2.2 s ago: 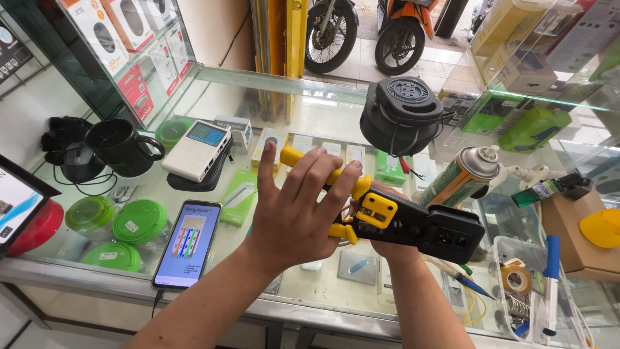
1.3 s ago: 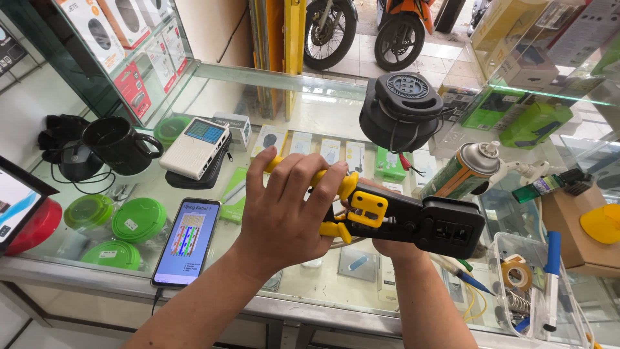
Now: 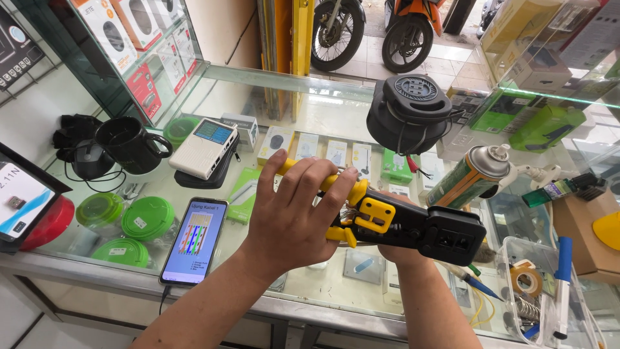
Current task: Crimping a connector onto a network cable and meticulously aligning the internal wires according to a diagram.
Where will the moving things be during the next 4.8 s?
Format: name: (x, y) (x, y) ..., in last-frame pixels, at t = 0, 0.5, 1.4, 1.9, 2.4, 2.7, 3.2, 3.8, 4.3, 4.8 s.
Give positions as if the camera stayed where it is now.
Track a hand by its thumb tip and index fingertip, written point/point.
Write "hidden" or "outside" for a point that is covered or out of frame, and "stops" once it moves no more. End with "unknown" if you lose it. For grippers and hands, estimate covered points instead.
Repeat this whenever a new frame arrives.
yellow and black crimping tool: (376, 215) (376, 219) (369, 223) (368, 227) (368, 228) (368, 231) (367, 229) (368, 229) (369, 231) (368, 225)
coiled beige network cable: hidden (356, 256) (344, 263) (342, 261) stops
left hand: (333, 209)/(350, 172) (340, 211)/(352, 175) (341, 213)/(343, 182) (335, 209)/(342, 190) (337, 208)/(341, 195) (337, 211)/(342, 194) (336, 211)/(339, 193) stops
right hand: (365, 222)/(361, 212) (379, 234)/(370, 208) (373, 224)/(370, 220) (380, 225)/(360, 214) (379, 233)/(360, 216) (393, 225)/(360, 216) (392, 225)/(361, 216) (383, 224)/(362, 215) (391, 223)/(365, 218) (375, 228)/(365, 217)

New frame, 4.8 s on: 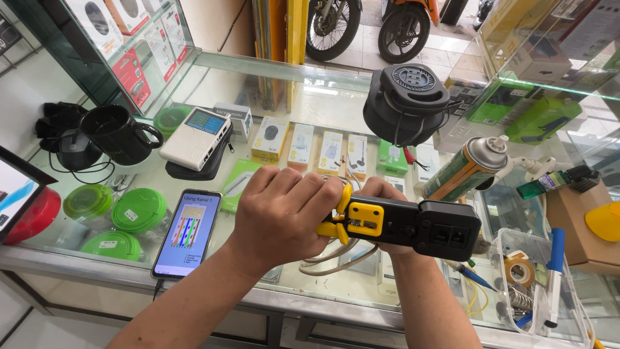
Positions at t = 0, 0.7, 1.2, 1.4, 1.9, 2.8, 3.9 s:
yellow and black crimping tool: (366, 219) (363, 220) (365, 213) (364, 206) (339, 141) (310, 156) (373, 227)
coiled beige network cable: (339, 253) (332, 251) (335, 250) (334, 244) (328, 219) (329, 210) (341, 176)
left hand: (336, 203)/(334, 185) (314, 187)/(325, 184) (319, 191)/(323, 180) (314, 188)/(321, 179) (325, 178)/(320, 140) (301, 206)/(291, 153) (320, 212)/(338, 180)
right hand: (374, 222)/(363, 211) (355, 229)/(358, 206) (360, 231)/(358, 198) (372, 216)/(360, 196) (376, 166)/(366, 160) (363, 195)/(364, 188) (376, 227)/(371, 223)

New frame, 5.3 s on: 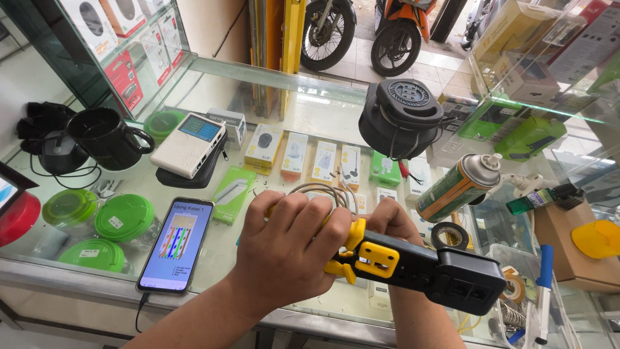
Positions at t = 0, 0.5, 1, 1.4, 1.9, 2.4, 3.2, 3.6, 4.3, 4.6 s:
yellow and black crimping tool: (378, 260) (375, 257) (374, 254) (374, 256) (372, 259) (366, 247) (366, 244) (362, 242) (372, 254) (374, 258)
left hand: (332, 229)/(340, 214) (332, 228)/(337, 214) (331, 227)/(336, 213) (332, 226)/(337, 215) (327, 227)/(334, 215) (320, 226)/(322, 207) (314, 232)/(321, 206) (311, 232)/(317, 205) (322, 241)/(331, 217) (322, 241)/(330, 221)
right hand: (387, 247)/(377, 239) (398, 251)/(380, 237) (393, 247)/(378, 240) (397, 243)/(378, 244) (393, 241)/(370, 242) (374, 241)/(363, 230) (381, 240)/(361, 233) (365, 243)/(358, 232) (382, 247)/(370, 237) (388, 247)/(369, 242)

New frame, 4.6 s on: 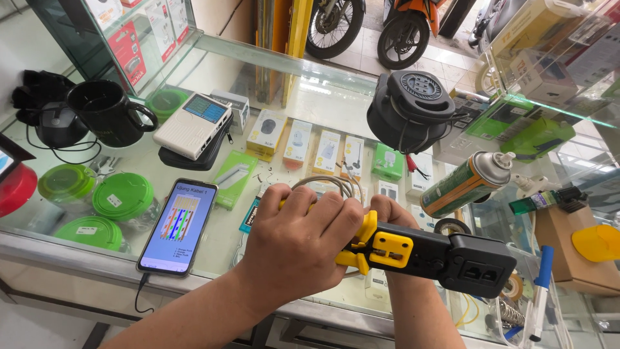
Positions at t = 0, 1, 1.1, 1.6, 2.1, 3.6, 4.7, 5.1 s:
yellow and black crimping tool: (391, 250) (392, 251) (392, 250) (387, 246) (386, 250) (298, 144) (296, 154) (297, 152)
coiled beige network cable: (331, 187) (332, 188) (332, 188) (329, 187) (330, 187) (333, 213) (336, 213) (327, 220)
left hand: (338, 230)/(349, 210) (335, 229)/(346, 213) (338, 228)/(347, 213) (337, 224)/(341, 215) (336, 230)/(344, 216) (311, 168)/(278, 154) (301, 175)/(274, 155) (312, 177)/(274, 152)
right hand: (404, 240)/(382, 234) (394, 235)/(379, 233) (396, 233)/(381, 230) (406, 232)/(378, 230) (395, 235)/(377, 231) (397, 192)/(398, 192) (391, 195)/(414, 178) (389, 182)/(409, 178)

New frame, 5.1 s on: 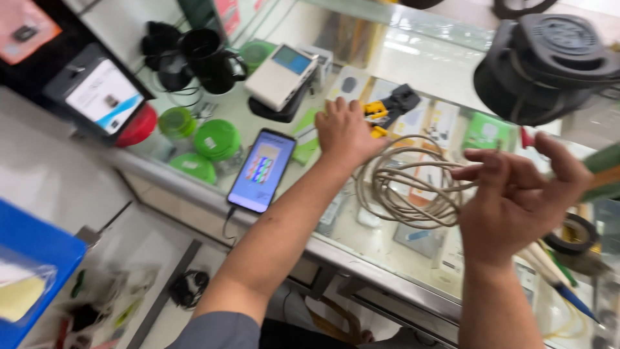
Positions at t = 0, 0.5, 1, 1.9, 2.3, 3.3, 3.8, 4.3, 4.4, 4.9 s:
coiled beige network cable: (412, 184) (403, 183) (431, 207) (431, 205) (457, 161) (458, 154) (449, 165) (452, 148) (452, 146) (450, 161)
left hand: (394, 139)/(356, 109) (377, 116)/(358, 95) (449, 169)/(449, 149) (494, 152)/(493, 146) (484, 159)/(489, 158) (469, 150)/(471, 149) (467, 136)/(476, 129) (481, 148)/(472, 150) (478, 154)/(474, 148) (472, 137)/(468, 108)
right hand: (502, 150)/(535, 147) (475, 139)/(488, 148) (501, 139)/(491, 138) (507, 181)/(516, 180) (494, 184)/(469, 181) (491, 183)/(462, 171) (493, 168)/(467, 174) (470, 180)/(477, 186) (468, 180)/(470, 185) (483, 160)/(477, 159)

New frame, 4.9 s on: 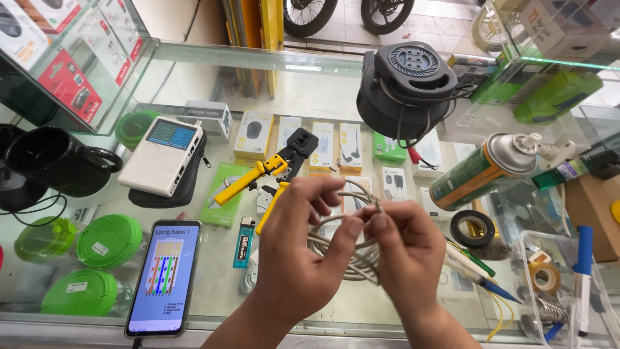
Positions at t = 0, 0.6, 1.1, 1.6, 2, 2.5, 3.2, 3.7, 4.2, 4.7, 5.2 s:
coiled beige network cable: (347, 236) (353, 275) (363, 250) (360, 227) (361, 225) stops
left hand: (354, 219)/(342, 188) (341, 280)/(349, 208) (360, 211)/(363, 203) (345, 233)/(351, 219) (349, 232)/(356, 226) (342, 233)/(335, 230) (336, 232)/(344, 227) (335, 238)/(362, 233) (315, 243)/(344, 225) (323, 252)/(355, 237) (311, 229)/(339, 214)
right hand: (378, 219)/(374, 215) (380, 218)/(393, 210) (380, 209)/(367, 205) (353, 250)/(348, 248) (351, 248)/(347, 250) (345, 252)/(343, 253) (342, 245)/(345, 251) (344, 241)/(341, 252) (337, 245)/(343, 255) (332, 248)/(334, 258) (332, 249)/(332, 251)

